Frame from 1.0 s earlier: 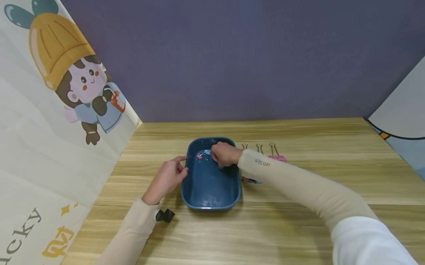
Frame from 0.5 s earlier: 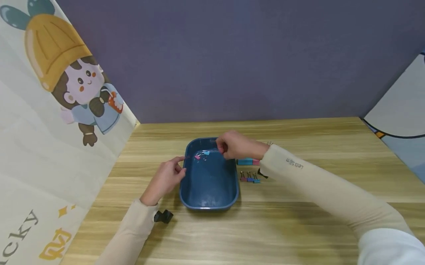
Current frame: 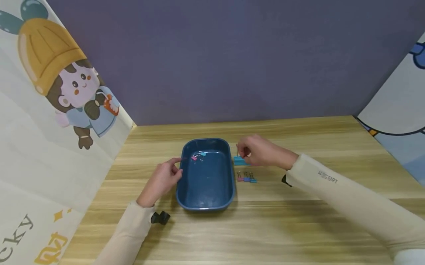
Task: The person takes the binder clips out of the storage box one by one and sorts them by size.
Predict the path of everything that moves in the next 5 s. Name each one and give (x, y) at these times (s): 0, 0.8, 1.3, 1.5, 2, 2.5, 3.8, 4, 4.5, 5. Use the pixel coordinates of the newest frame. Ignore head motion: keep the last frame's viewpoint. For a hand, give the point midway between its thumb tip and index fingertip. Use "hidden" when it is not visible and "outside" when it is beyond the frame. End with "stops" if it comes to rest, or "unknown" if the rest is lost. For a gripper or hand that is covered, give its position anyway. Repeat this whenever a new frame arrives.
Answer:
small pink binder clip: (233, 161) (260, 178) stops
right hand: (247, 159) (263, 181) (255, 168) (246, 164) (218, 159) (204, 158) (209, 166) (210, 164) (217, 157) (247, 161)

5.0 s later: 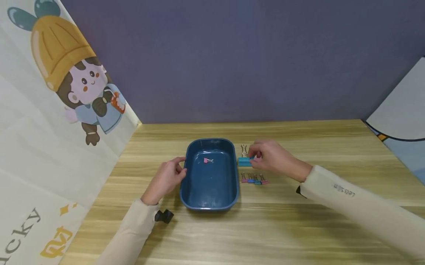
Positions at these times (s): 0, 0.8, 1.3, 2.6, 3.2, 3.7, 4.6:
small teal binder clip: hidden (279, 181) (270, 183) stops
right hand: (252, 162) (278, 185) (271, 185) (224, 156) (208, 161) (205, 163) (212, 167)

